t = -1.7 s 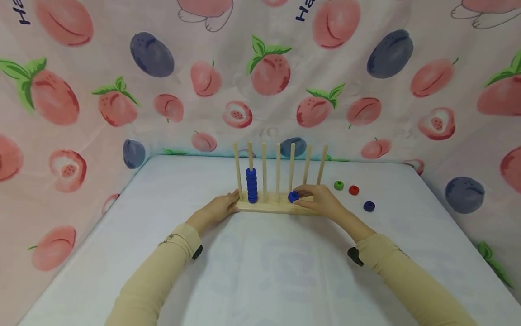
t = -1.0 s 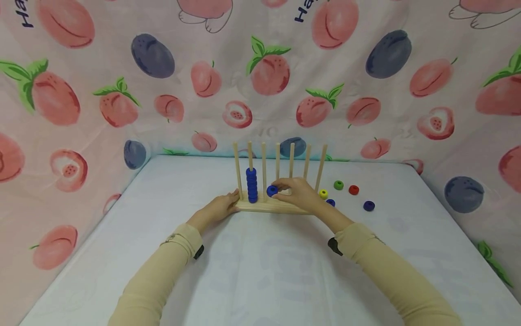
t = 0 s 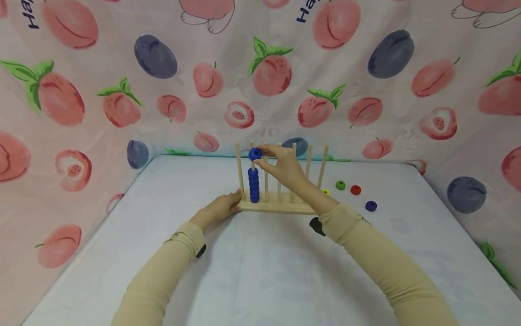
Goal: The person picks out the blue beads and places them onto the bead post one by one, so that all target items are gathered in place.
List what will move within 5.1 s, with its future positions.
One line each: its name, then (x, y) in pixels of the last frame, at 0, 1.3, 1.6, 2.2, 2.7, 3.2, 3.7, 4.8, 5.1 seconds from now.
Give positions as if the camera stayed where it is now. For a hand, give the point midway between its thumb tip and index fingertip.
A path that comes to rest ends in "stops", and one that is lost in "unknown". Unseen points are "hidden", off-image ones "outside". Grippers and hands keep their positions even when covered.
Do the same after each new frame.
blue bead: (256, 154) (253, 138) (253, 139) (252, 166) stops
right hand: (257, 156) (252, 139) (252, 139) (253, 140) (255, 139) (252, 139) (268, 153) (308, 183) (315, 187)

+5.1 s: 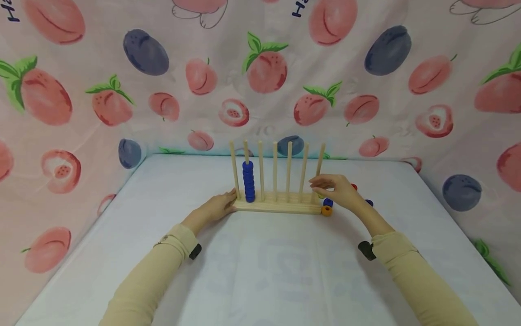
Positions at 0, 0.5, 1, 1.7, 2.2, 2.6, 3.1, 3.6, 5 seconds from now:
right hand: (312, 186) (319, 190) (325, 196) (328, 199) (328, 201) (328, 201) (328, 203) (327, 203) (327, 198)

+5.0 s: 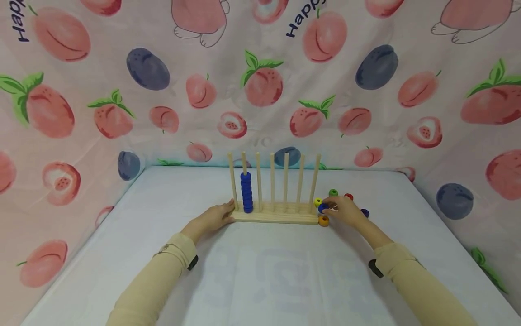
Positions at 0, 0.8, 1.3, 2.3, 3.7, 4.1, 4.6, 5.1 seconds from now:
blue bead: (323, 208) (318, 217) (310, 218) (277, 209) (253, 186) (249, 179) (245, 161) (244, 150)
right hand: (323, 207) (319, 215) (310, 218) (278, 209) (253, 186) (249, 179) (245, 161) (245, 152)

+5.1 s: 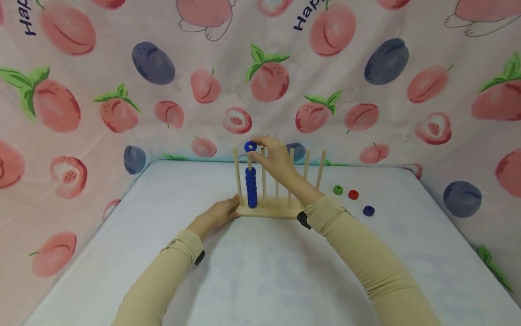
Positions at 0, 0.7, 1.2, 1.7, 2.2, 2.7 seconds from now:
blue bead: (250, 147) (249, 146) (250, 161) (250, 166) stops
right hand: (251, 148) (249, 146) (248, 145) (250, 145) (257, 150) (270, 156)

